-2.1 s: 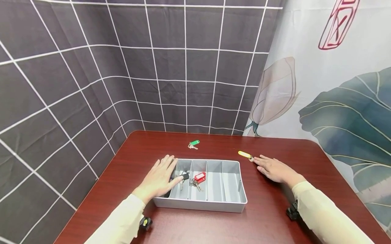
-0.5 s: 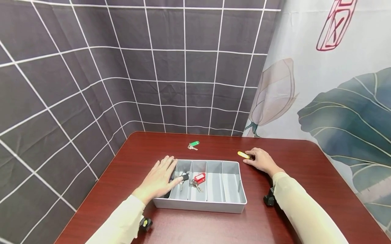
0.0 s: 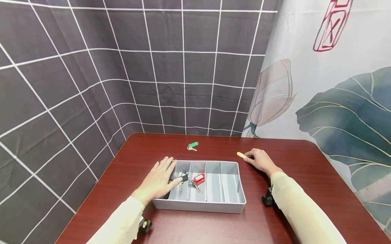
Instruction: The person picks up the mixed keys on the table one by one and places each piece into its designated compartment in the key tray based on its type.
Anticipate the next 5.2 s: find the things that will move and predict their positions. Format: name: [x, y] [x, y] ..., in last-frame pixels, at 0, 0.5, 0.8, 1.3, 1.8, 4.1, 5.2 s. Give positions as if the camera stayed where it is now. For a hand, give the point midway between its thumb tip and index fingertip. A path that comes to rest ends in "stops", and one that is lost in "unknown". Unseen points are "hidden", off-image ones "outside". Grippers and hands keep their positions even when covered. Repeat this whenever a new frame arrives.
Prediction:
key with yellow tag: [244, 157] [244, 155] [244, 155] [242, 156] [243, 156] [230, 161] [231, 174]
right hand: [247, 158] [249, 157] [249, 157] [248, 157] [247, 157] [235, 160] [235, 172]

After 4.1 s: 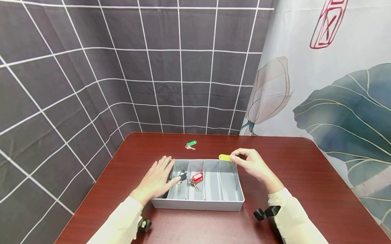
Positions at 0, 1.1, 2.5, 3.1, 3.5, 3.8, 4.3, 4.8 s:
key with yellow tag: [228, 159] [229, 173] [226, 178] [226, 178] [226, 178] hidden hidden hidden
right hand: [233, 159] [233, 171] [233, 164] [230, 167] [225, 177] [222, 183] stops

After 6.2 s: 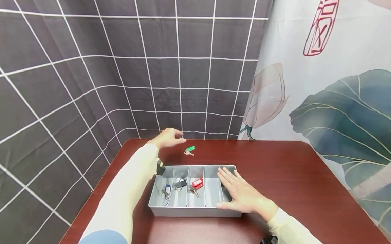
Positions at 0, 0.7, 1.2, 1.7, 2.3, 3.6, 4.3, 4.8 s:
left hand: [186, 138] [190, 139] [190, 139] [192, 142] [190, 147] [190, 154] [188, 151] [186, 145]

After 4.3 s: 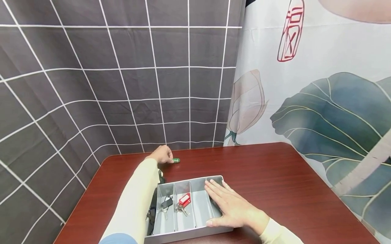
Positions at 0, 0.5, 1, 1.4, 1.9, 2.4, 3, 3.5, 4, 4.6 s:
key with green tag: [175, 161] [171, 155] [171, 152] [171, 154] [171, 160] [172, 170] [183, 184] [191, 188] [199, 191] [199, 195]
left hand: [173, 162] [170, 156] [169, 154] [170, 156] [170, 162] [171, 172] [182, 186] [191, 191] [199, 192] [202, 193]

